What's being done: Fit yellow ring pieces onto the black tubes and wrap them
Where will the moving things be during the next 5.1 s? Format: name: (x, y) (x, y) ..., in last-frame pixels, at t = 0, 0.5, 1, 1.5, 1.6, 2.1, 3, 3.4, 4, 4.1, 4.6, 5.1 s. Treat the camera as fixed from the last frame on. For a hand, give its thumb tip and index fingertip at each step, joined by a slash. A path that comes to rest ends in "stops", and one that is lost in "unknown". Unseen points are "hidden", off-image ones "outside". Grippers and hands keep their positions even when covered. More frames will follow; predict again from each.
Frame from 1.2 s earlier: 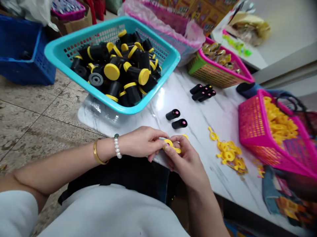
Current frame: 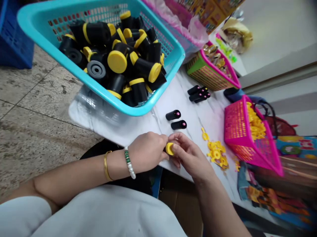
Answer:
black tube: (165, 149) (167, 151) (169, 154) (171, 157) (167, 152) (184, 46) hidden hidden hidden hidden hidden hidden
yellow ring piece with cap: (170, 149) (170, 148) (170, 149) (180, 157) (177, 154) (199, 46) hidden hidden hidden hidden hidden hidden
black tube: (173, 115) (173, 115) (173, 115) (173, 115) (173, 115) (173, 115) (170, 113) (166, 145) stops
yellow ring piece with cap: (181, 138) (181, 138) (181, 138) (181, 138) (181, 138) (181, 138) (181, 149) (190, 153) (180, 151) (182, 154) (171, 151) (170, 145)
left hand: (167, 153)/(164, 146) (170, 153)/(163, 144) (164, 150)/(163, 144) (168, 162)/(171, 153) (164, 159)/(166, 153) (165, 147)/(166, 132) (169, 122)/(174, 116) (168, 152)/(170, 145) (168, 154)/(169, 145) (169, 153)/(168, 146) (172, 150)/(166, 147) (175, 151)/(169, 153)
right hand: (172, 143)/(169, 140) (167, 148)/(167, 145) (166, 152)/(168, 148) (175, 160)/(175, 149) (171, 162)/(172, 152) (201, 57)/(214, 32) (189, 152)/(184, 153) (195, 154)/(193, 156) (185, 153)/(183, 147) (185, 154)/(180, 150) (175, 143)/(170, 142) (175, 141)/(173, 146)

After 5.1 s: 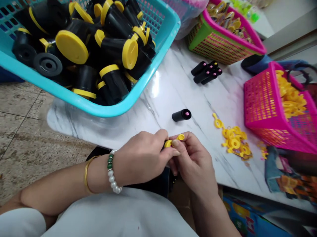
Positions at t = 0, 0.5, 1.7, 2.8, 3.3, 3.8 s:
black tube: (164, 146) (171, 151) (198, 177) hidden hidden hidden
yellow ring piece with cap: (170, 144) (173, 150) (198, 166) hidden hidden hidden
yellow ring piece with cap: (218, 122) (218, 122) (220, 120) (210, 124) stops
left hand: (175, 151)/(167, 154) (169, 140)/(166, 153) (166, 153)/(167, 143) (140, 167)/(139, 167) unknown
right hand: (173, 139)/(173, 144) (190, 134)/(173, 137) (220, 115)/(220, 115) (264, 155)/(248, 158) (254, 161)/(241, 167) unknown

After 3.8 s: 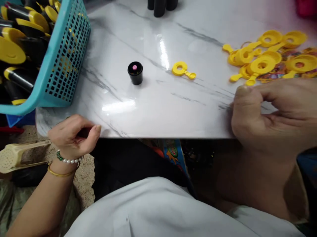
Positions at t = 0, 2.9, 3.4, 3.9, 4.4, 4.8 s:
black tube: hidden hidden hidden hidden (83, 160) (73, 199)
yellow ring piece with cap: hidden hidden hidden (116, 137) (98, 155) (98, 180)
left hand: (99, 127)/(94, 131) (109, 140)/(110, 136) (103, 139)/(105, 137) (75, 151)/(78, 149) (84, 163)/(82, 152) (82, 202)/(87, 185)

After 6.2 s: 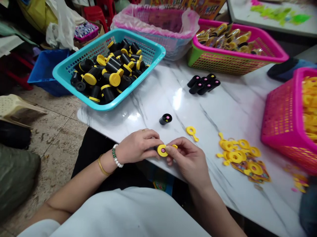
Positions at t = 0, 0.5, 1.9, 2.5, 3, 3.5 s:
yellow ring piece with cap: (163, 150) (164, 148) (162, 142) (165, 143) (152, 143) (140, 142)
left hand: (164, 157)/(165, 145) (169, 146)/(169, 158) (164, 141)/(161, 150) (161, 152)/(156, 148) unknown
right hand: (164, 147)/(169, 149) (166, 146)/(167, 146) (156, 144)/(159, 145) (164, 142)/(165, 146) unknown

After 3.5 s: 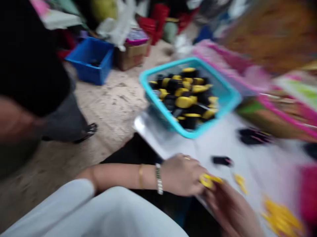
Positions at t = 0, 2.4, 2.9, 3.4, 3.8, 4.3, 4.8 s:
black tube: (222, 161) (222, 161) (222, 161) (222, 161) (226, 159) (203, 170) (201, 170)
yellow ring piece with cap: (240, 180) (240, 180) (240, 180) (240, 180) (240, 176) (223, 181) (213, 174)

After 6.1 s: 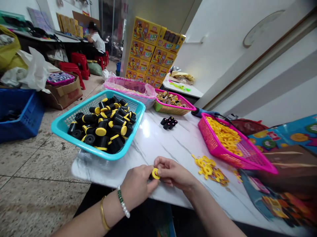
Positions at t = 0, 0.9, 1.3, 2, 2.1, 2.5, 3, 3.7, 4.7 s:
bunch of black tubes: (169, 122) (169, 122) (167, 121) (165, 121) (163, 126) (154, 154) (164, 153) stops
black tube: hidden hidden hidden hidden hidden hidden (156, 155) (149, 175) (145, 182)
yellow ring piece with cap: hidden hidden hidden hidden hidden hidden hidden (202, 173) (150, 181)
left hand: (155, 181)/(156, 178) (155, 172)/(150, 161) (153, 172)/(151, 164) (154, 172)/(153, 165) (154, 171)/(153, 164) (152, 166)/(150, 154) (159, 157)/(157, 147) (150, 182)/(152, 172) (150, 185)/(150, 181)
right hand: (158, 172)/(156, 168) (163, 124)/(165, 117) (164, 119)/(169, 111) (161, 121)/(163, 120) (160, 126)/(161, 125) (150, 159)/(153, 147) (172, 165)/(173, 147) (204, 174)/(207, 172) (151, 176)/(149, 176)

